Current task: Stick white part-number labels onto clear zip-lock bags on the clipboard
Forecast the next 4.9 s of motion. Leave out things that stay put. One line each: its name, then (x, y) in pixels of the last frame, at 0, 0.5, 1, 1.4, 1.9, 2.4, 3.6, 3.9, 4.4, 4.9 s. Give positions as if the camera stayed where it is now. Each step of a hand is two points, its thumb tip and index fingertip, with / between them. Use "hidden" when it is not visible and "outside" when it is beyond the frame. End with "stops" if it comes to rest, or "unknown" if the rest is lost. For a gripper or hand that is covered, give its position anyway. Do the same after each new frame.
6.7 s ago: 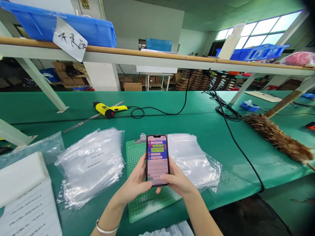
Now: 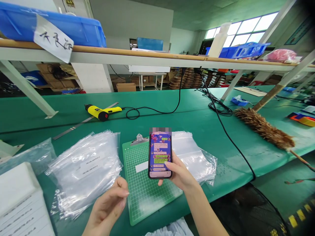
black smartphone: (160, 153) (160, 153) (160, 153) (160, 153) (160, 154) (157, 157) (152, 162) (152, 163) (154, 163) (153, 160)
left hand: (124, 200)/(127, 196) (120, 194)/(123, 190) (123, 198)/(125, 201) (122, 193)/(126, 191) (126, 195)/(128, 192) (136, 173)/(139, 160) (151, 175)/(145, 149) (146, 166)/(145, 152) (141, 156)/(145, 152) (141, 153)/(143, 151)
right hand: (164, 163)/(159, 147) (164, 160)/(160, 145) (164, 159)/(160, 145) (164, 159)/(160, 145) (162, 169)/(159, 148) (158, 178)/(155, 150) (157, 162)/(151, 152) (158, 161)/(151, 152) (156, 168)/(153, 153) (154, 168)/(151, 151)

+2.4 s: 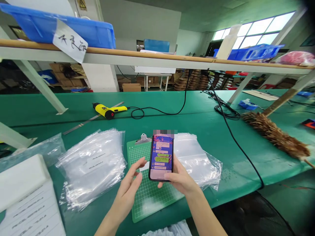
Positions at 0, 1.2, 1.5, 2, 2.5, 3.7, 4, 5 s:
black smartphone: (162, 157) (157, 162) (157, 162) (158, 163) (157, 159) stops
left hand: (141, 170)/(144, 159) (156, 173)/(150, 148) (151, 164)/(149, 151) (146, 154)/(150, 151) (146, 152)/(148, 150) (143, 153)/(150, 148) (144, 154)/(149, 147) (159, 172)/(146, 145)
right hand: (162, 177)/(160, 149) (162, 162)/(155, 151) (163, 161)/(156, 151) (161, 167)/(157, 152) (158, 168)/(155, 151) (154, 178)/(151, 153) (153, 180)/(152, 152) (155, 178)/(152, 152)

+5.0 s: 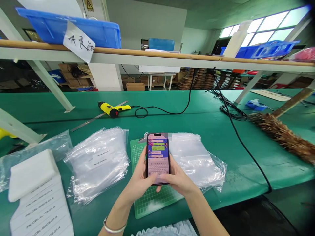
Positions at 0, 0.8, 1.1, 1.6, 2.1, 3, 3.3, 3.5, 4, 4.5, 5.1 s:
left hand: (162, 170)/(149, 144) (157, 171)/(149, 143) (156, 175)/(148, 143) (153, 166)/(148, 143) (152, 162)/(147, 145) (153, 162)/(148, 143) (157, 166)/(148, 144) (157, 170)/(148, 144) (155, 168)/(147, 144) (157, 172)/(147, 144) (154, 171)/(147, 145)
right hand: (158, 176)/(155, 150) (154, 174)/(155, 150) (159, 177)/(155, 150) (160, 177)/(156, 150) (159, 177)/(155, 150) (156, 171)/(154, 150) (156, 171)/(154, 150) (157, 171)/(155, 150) (158, 167)/(155, 150) (158, 167)/(155, 150) (159, 172)/(155, 150)

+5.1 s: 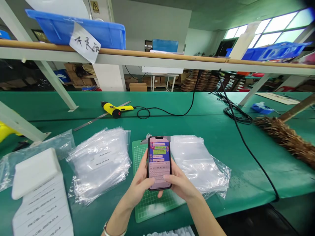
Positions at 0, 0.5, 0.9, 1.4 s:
left hand: (157, 175)/(150, 147) (160, 185)/(150, 146) stops
right hand: (162, 176)/(158, 153) (162, 184)/(158, 153) (160, 182)/(158, 154) (168, 187)/(158, 153)

